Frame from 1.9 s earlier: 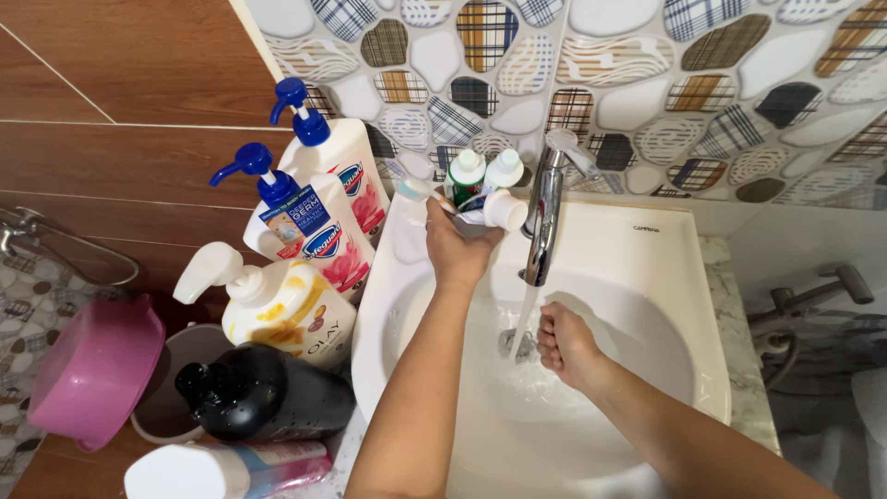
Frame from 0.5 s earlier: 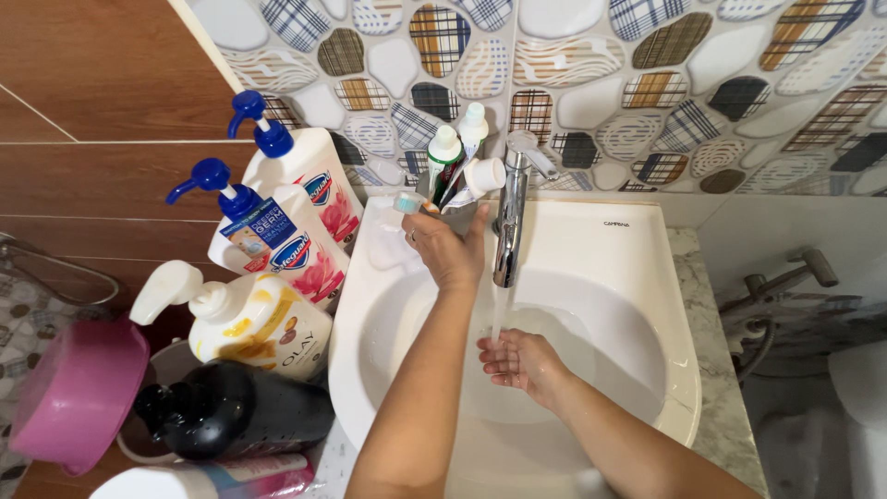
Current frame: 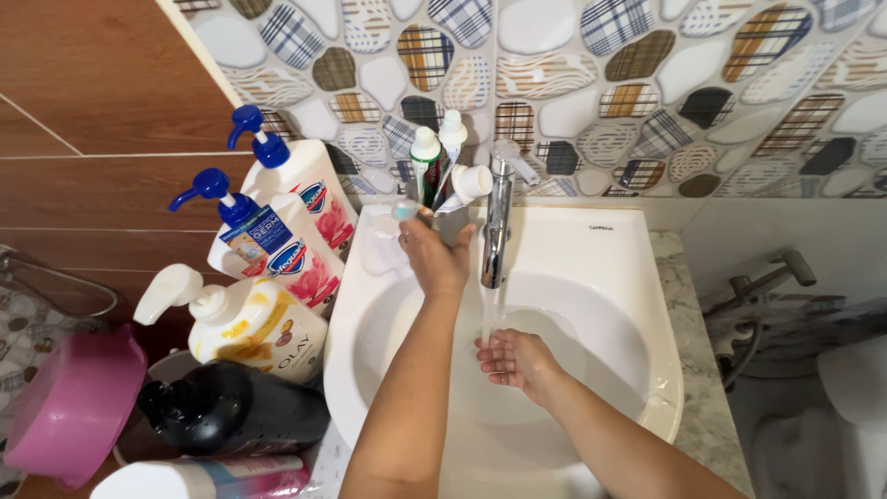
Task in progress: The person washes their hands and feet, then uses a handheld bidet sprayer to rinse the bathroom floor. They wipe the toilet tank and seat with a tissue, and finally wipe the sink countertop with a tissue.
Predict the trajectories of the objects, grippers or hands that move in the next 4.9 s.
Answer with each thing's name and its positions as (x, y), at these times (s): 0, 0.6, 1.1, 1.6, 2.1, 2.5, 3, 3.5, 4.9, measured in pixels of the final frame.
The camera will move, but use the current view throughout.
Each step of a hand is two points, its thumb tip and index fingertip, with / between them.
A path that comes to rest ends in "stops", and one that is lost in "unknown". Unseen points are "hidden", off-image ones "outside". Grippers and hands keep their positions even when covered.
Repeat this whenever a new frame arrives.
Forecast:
tall clear plastic toothbrush container: hidden hidden hidden outside outside outside outside outside (641, 168)
small white bottle with blue cap: hidden hidden hidden hidden hidden outside outside outside (792, 389)
left hand: (472, 227)/(423, 216) (489, 306)/(503, 310) (483, 312)/(474, 329) (583, 353)/(564, 312) outside outside outside outside (652, 229)/(616, 173)
right hand: (501, 332)/(479, 347) (504, 332)/(489, 321) (562, 380)/(555, 354) (612, 450)/(612, 399) outside outside outside outside (803, 375)/(824, 359)

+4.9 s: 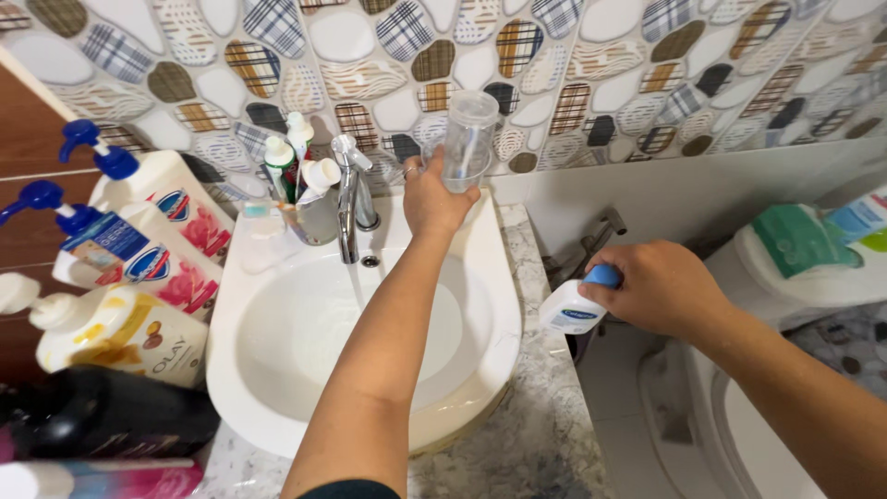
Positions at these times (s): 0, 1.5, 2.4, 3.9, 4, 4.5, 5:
tall clear plastic toothbrush container: (467, 141) (452, 163) stops
small white bottle with blue cap: (577, 304) (224, 432) (219, 447) stops
left hand: (477, 194)/(439, 148) (261, 464)/(239, 440) (377, 432)/(363, 404) (403, 298)/(407, 308) (404, 299)/(413, 309) (412, 319)/(413, 313) (401, 326)/(398, 320)
right hand: (580, 290)/(596, 274) (207, 430)/(231, 396) (375, 361)/(407, 386) (374, 163)/(397, 182) (367, 163)/(387, 185) (307, 212)/(314, 232) (527, 238)/(526, 270)

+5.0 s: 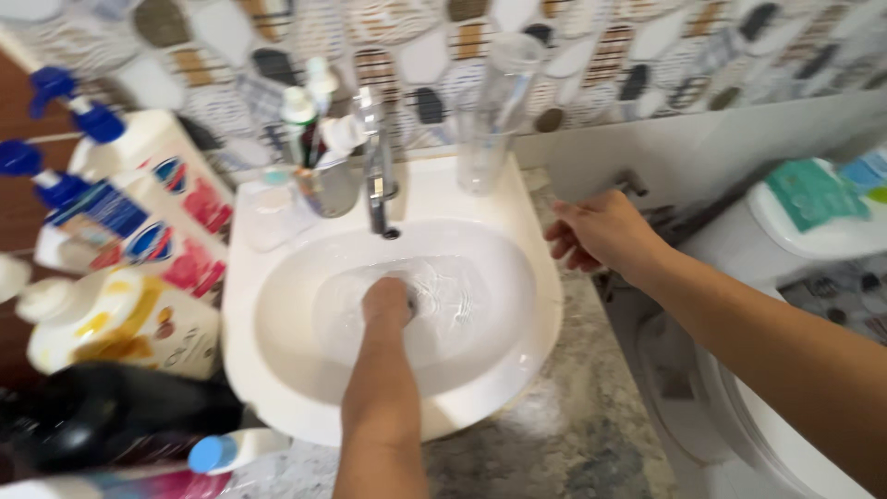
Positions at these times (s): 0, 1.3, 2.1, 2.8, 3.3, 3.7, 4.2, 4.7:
white spray bottle with green trigger: (866, 169) (866, 169) (866, 169) (866, 169) (866, 169) (869, 169) (873, 170) outside
left hand: (404, 304)/(400, 298) (332, 308)/(342, 300) (355, 267)/(374, 268) (601, 265)/(577, 229) (794, 266)/(771, 216) (842, 248)/(821, 195) (866, 241)/(846, 183) (718, 217)/(694, 168)
right hand: (559, 204)/(555, 238) (411, 290)/(409, 294) (440, 333)/(409, 292) (629, 273)/(640, 222) (778, 253)/(798, 222) (832, 186)/outside (823, 184)/(878, 166) (830, 124)/outside

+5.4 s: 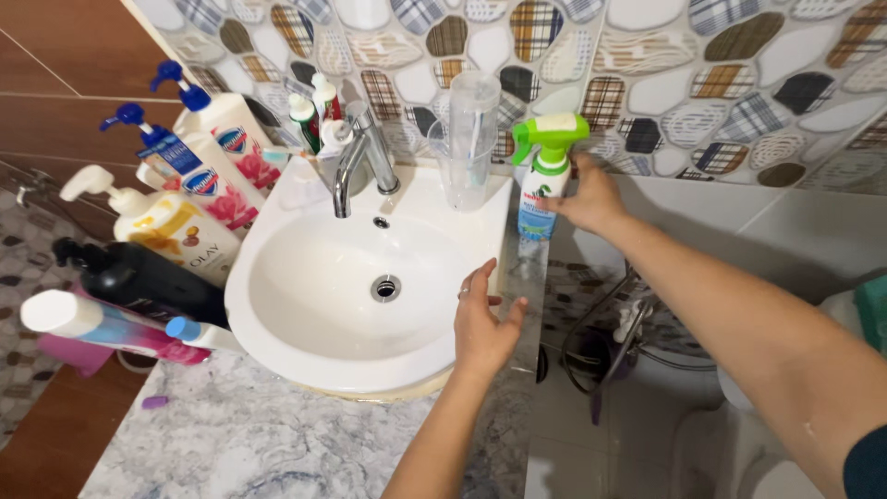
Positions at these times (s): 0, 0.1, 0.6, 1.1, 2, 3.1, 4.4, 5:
pump bottle of green liquid soap: outside outside outside outside outside (401, 246) (415, 272) (418, 289)
chrome faucet lever: (359, 115) (359, 115) (359, 115) hidden hidden (379, 109) stops
left hand: (524, 305)/(492, 261) (516, 302)/(484, 259) (561, 304)/(530, 258) (783, 343)/(767, 277) (736, 341)/(707, 282) (421, 264)/(382, 231) (388, 233)/(404, 231) (390, 232)/(401, 240)
right hand: (542, 206)/(570, 159) (535, 206)/(562, 159) (569, 220)/(599, 174) outside outside (396, 123)/(431, 115) (410, 242)/(410, 234) (415, 244)/(425, 258)

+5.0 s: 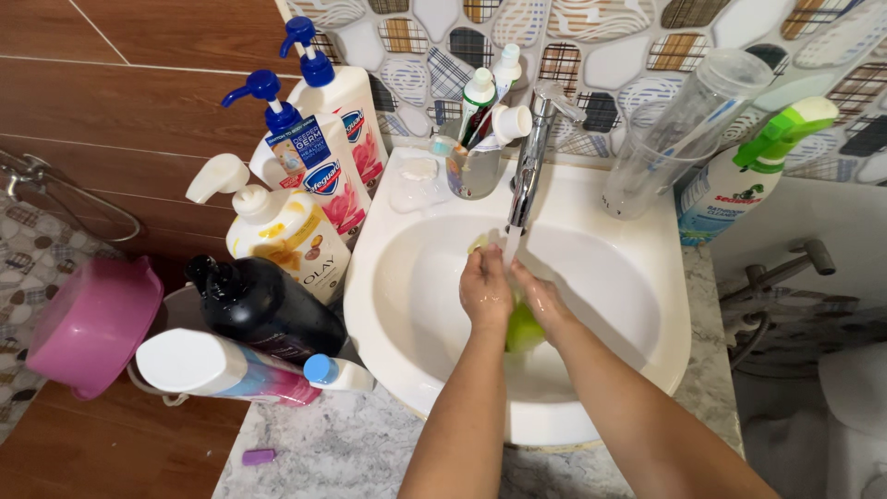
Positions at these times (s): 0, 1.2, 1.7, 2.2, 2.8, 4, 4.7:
pump bottle of green liquid soap: (517, 312) (562, 293) (557, 305) (710, 255) (716, 260) stops
chrome faucet lever: (554, 100) (554, 100) (530, 90) (528, 99) (528, 99) (528, 99) hidden
left hand: (493, 247)/(499, 255) (531, 210)/(542, 182) (509, 149)/(544, 116) (545, 207)/(588, 175) (555, 337)/(567, 312) (461, 350)/(450, 356) (488, 339)/(489, 329)
right hand: (516, 260)/(515, 274) (538, 314)/(591, 263) (543, 331)/(580, 266) (666, 275)/(754, 223) (681, 276)/(747, 225) (540, 370)/(529, 357) (553, 310)/(573, 293)

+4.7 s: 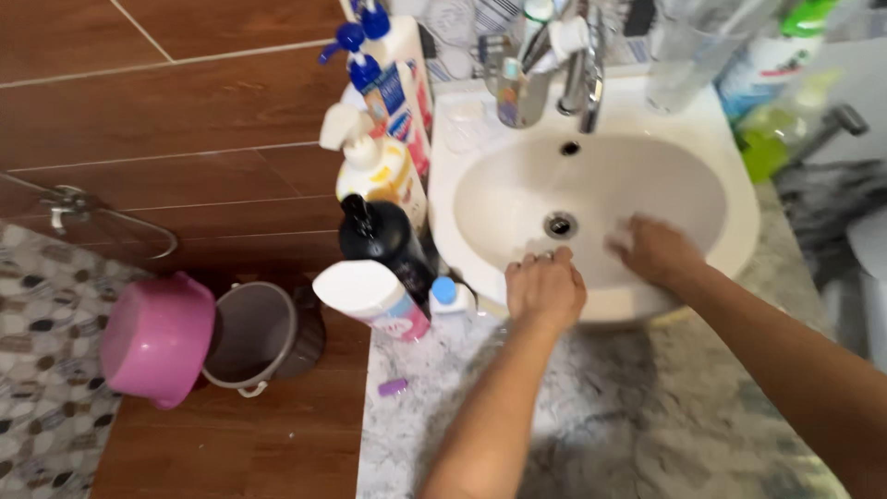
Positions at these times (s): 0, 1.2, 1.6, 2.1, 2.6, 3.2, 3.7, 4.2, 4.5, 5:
left hand: (572, 272)/(569, 265) (564, 435)/(548, 387) (663, 465)/(642, 406) outside/(464, 453) (400, 456)/(382, 439) (391, 458)/(392, 428) (544, 441)/(534, 383) (692, 440)/(671, 375) (760, 449)/(733, 387) (817, 460)/(808, 418)
right hand: (613, 245)/(627, 227) (857, 363)/(879, 343) (660, 464)/(660, 413) (847, 416)/(881, 386) (526, 416)/(561, 361) (473, 413)/(470, 373) (791, 413)/(833, 394) (714, 458)/(731, 405) (774, 460)/(760, 435) outside

